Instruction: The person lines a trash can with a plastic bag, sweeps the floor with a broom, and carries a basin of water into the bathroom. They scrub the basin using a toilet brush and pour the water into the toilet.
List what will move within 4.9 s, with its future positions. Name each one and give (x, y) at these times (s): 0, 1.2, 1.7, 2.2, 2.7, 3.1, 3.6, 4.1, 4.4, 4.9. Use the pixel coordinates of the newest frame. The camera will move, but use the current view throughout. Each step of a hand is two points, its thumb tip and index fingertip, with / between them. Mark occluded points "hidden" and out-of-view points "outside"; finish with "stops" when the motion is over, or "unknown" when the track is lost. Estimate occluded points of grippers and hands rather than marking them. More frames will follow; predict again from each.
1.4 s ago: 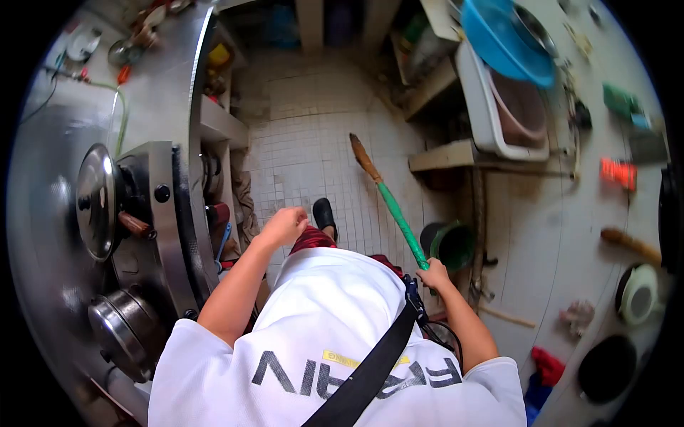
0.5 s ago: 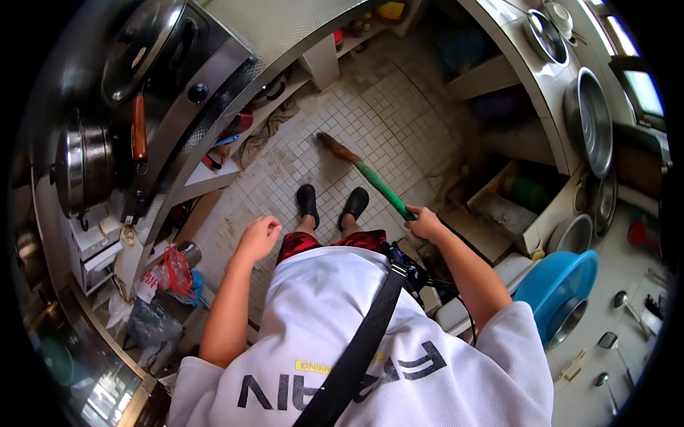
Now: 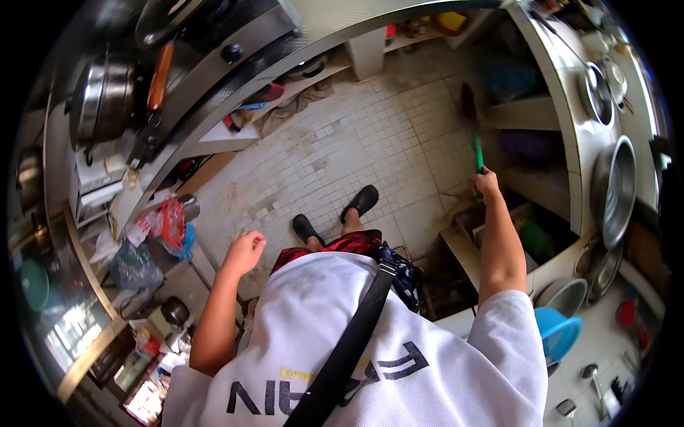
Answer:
green-handled broom: (477, 141) (357, 161) (249, 266) (215, 237) (231, 290) (206, 284) (193, 246) (238, 325) (244, 349) (266, 343)
left hand: (263, 243)/(260, 241) (242, 306)/(241, 305) (234, 319)/(234, 318) (243, 336)/(245, 335) (242, 341)/(245, 341) (246, 343)/(250, 342) (257, 350)/(261, 349) (261, 359)/(264, 357) (271, 366)/(275, 364) (275, 366)/(279, 365)
right hand: (475, 177)/(480, 164) (360, 186)/(365, 184) (274, 283)/(277, 279) (233, 248)/(236, 240) (246, 299)/(248, 297) (211, 280)/(215, 274) (207, 249)/(209, 245) (245, 323)/(248, 320) (236, 341)/(239, 337) (250, 333)/(252, 329)

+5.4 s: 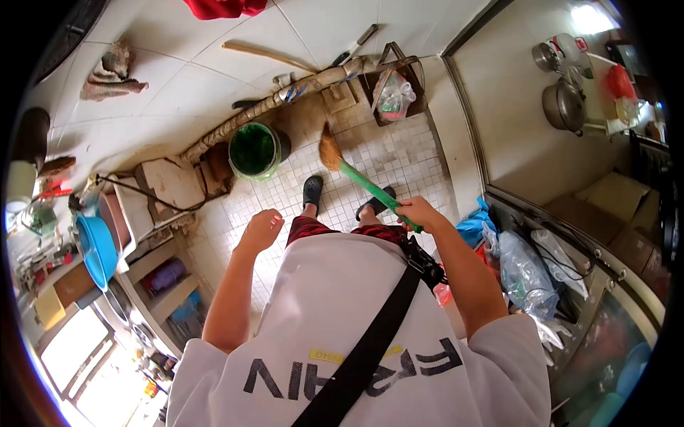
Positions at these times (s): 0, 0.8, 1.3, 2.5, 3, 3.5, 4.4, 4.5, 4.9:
green-handled broom: (360, 179) (374, 171) (378, 184) (289, 133) (279, 91) (275, 91) (291, 81) stops
left hand: (281, 221)/(279, 220) (296, 242)/(295, 241) (286, 246)/(284, 245) (342, 136)/(334, 114) (274, 71)/(269, 78) (263, 67)/(258, 73) (438, 150)/(438, 126) (483, 186)/(509, 166) (577, 167)/(592, 153)
right hand: (395, 210)/(393, 212) (419, 186)/(416, 187) (426, 190)/(424, 191) (301, 120)/(312, 109) (405, 171)/(409, 173) (393, 186)/(399, 184) (575, 146)/(551, 88) (512, 157)/(512, 116) (605, 156)/(592, 131)

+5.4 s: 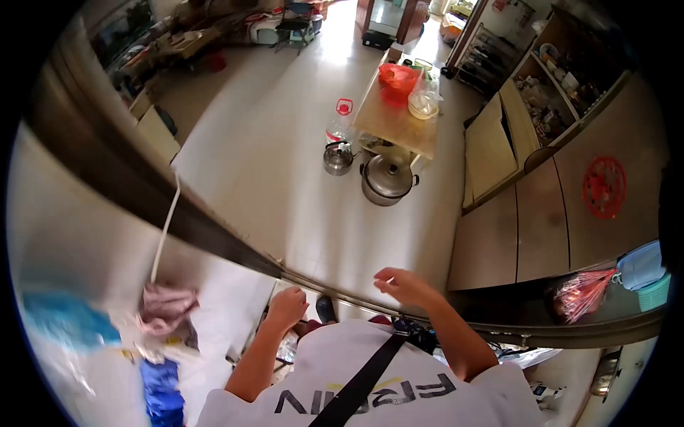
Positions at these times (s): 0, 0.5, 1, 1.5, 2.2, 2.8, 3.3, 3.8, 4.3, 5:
left hand: (307, 304)/(302, 304) (308, 162)/(306, 163) (287, 112)/(284, 113) (230, 114)/(226, 119) (167, 146)/(167, 155) (107, 216)/(109, 222) (98, 248)/(102, 253) (95, 286)/(100, 290) (84, 283)/(88, 284) (76, 278)/(79, 278)
right hand: (376, 284)/(376, 279) (330, 177)/(330, 183) (311, 98)/(306, 98) (256, 69)/(256, 75) (141, 110)/(144, 112) (80, 176)/(84, 178) (52, 254)/(55, 255) (54, 307)/(58, 307) (69, 343)/(72, 343) (72, 351)/(76, 350)

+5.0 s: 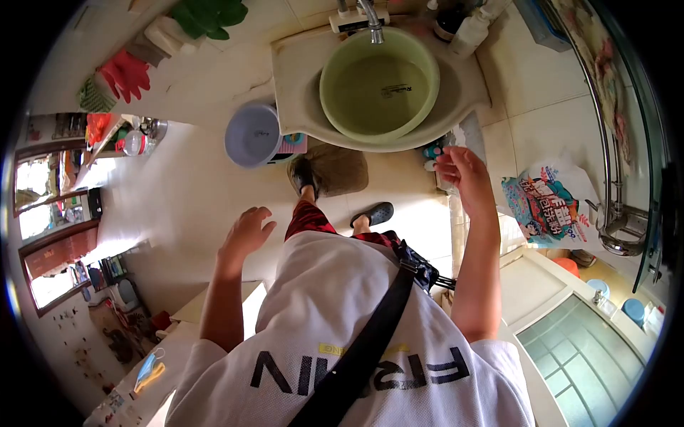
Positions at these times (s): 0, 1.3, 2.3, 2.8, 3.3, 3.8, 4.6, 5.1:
light green plastic basin: (378, 86) (384, 85) (448, 249) (505, 311) (567, 290) (606, 241) (631, 200) (633, 192)
left hand: (272, 223)/(267, 216) (278, 221)/(273, 213) (350, 222)/(352, 208) (438, 302)/(441, 290) (539, 283)/(540, 275) (576, 232)/(574, 224) (611, 163)/(608, 158) (614, 188)/(611, 183)
right hand: (455, 149)/(445, 152) (425, 98)/(426, 102) (449, 309)/(450, 301) (486, 351)/(484, 346) (553, 322)/(551, 319) (599, 267)/(597, 263) (631, 215)/(629, 215) (634, 200)/(633, 202)

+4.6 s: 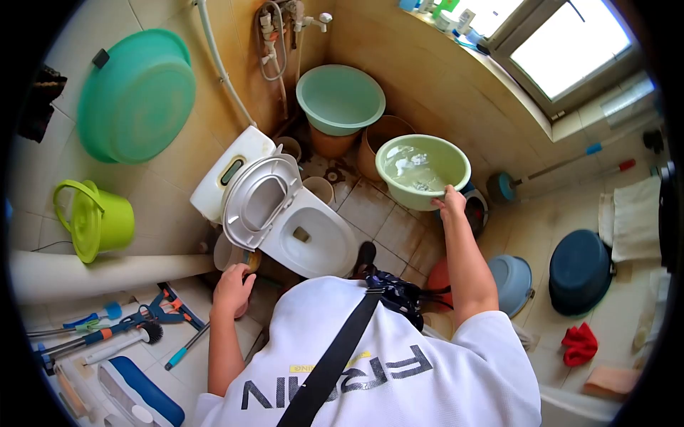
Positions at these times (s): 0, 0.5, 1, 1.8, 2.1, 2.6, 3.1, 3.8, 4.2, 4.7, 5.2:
light green plastic basin: (422, 171) (435, 130) (447, 99) (421, 107) (357, 133) (347, 140) (328, 158) (366, 146) (408, 120) (395, 86) (355, 65)
white toilet brush with black bristles: (124, 344) (124, 344) (124, 344) (124, 344) (124, 344) (114, 345) (109, 327) (325, 163) (423, 116) (353, 29) (353, 29)
left hand: (254, 276)/(248, 271) (305, 281)/(296, 280) (325, 269)/(314, 269) (289, 306)/(281, 306) (250, 323)/(245, 323) (129, 339)/(133, 344) (115, 319)/(115, 318) (337, 162)/(334, 157) (412, 132)/(406, 124) (364, 117)/(355, 114) (330, 19)/(321, 13)
right hand: (445, 186)/(442, 187) (448, 135)/(450, 137) (457, 121)/(459, 121) (449, 115)/(447, 119) (404, 137)/(397, 140) (406, 143)/(400, 145) (385, 154)/(379, 155) (413, 145)/(406, 148) (442, 127)/(437, 130) (425, 94)/(420, 98) (385, 71)/(381, 75)

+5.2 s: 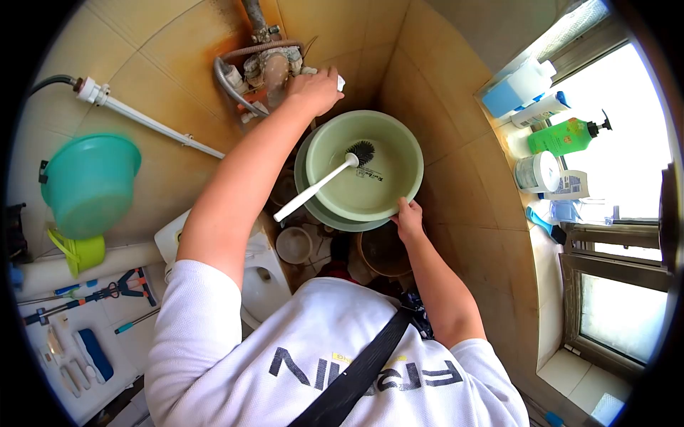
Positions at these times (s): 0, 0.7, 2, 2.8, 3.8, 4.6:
light green plastic basin: (364, 165) (352, 159) (350, 161) (375, 162) (372, 183) (358, 208)
white toilet brush with black bristles: (324, 181) (324, 181) (324, 181) (324, 181) (376, 205) (379, 236)
left hand: (339, 92)/(330, 73) (349, 85)/(327, 81) (328, 93)/(331, 82) (329, 174)/(329, 165) (341, 212)/(340, 207) (332, 240)/(330, 231)
right hand: (399, 196)/(394, 196) (383, 185)/(380, 185) (384, 185)/(379, 186) (430, 176)/(447, 174) (397, 237)/(389, 223) (395, 248)/(391, 238)

